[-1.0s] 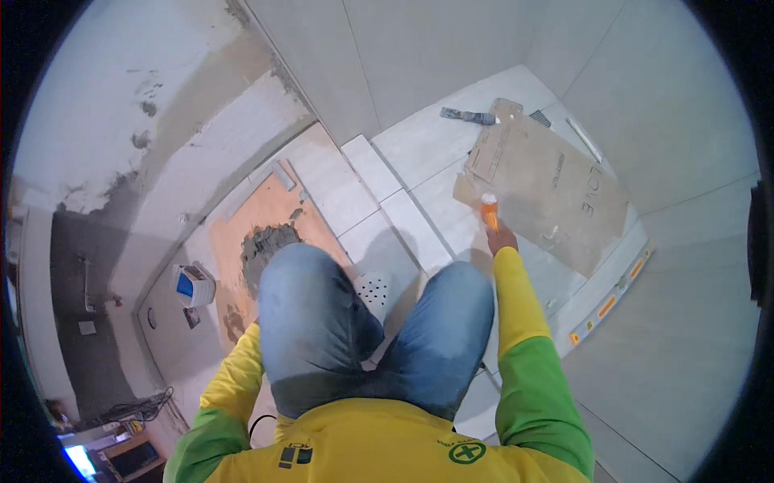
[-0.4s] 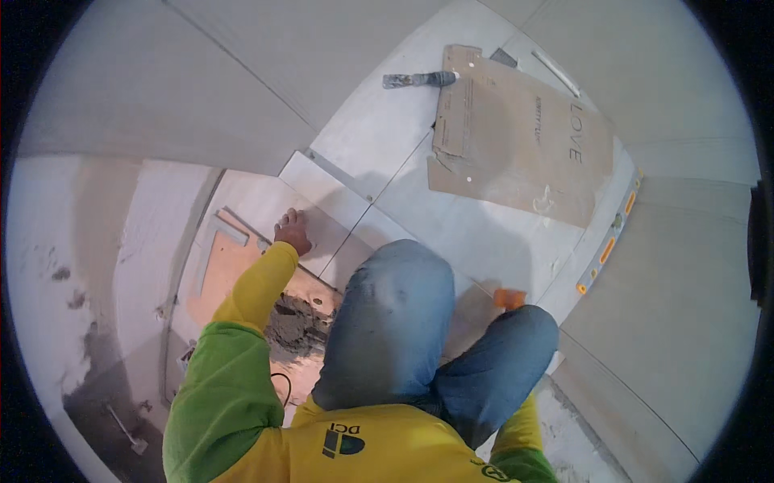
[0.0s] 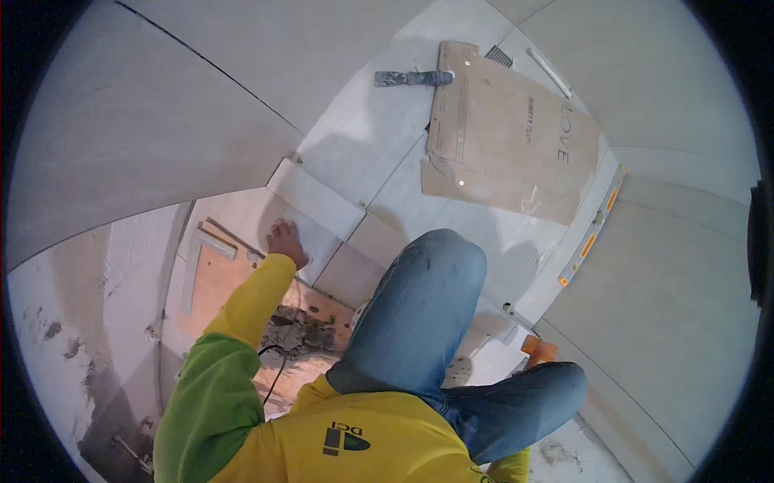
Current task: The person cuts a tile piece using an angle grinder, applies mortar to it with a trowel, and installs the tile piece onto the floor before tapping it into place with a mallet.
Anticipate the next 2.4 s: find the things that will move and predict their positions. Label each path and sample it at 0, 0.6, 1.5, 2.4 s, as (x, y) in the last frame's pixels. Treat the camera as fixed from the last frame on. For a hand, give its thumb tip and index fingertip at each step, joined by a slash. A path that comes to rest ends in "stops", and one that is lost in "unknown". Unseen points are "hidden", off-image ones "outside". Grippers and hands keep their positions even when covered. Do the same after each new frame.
orange mallet with a white tip: (538, 350) (532, 171) (396, 125) (401, 115)
left hand: (306, 254)/(289, 217) (302, 229)/(293, 206) (348, 237)/(309, 249) (378, 217)/(345, 247)
right hand: (513, 362)/(517, 359) (536, 214)/(542, 202) (422, 136)/(422, 126) (420, 128)/(428, 120)

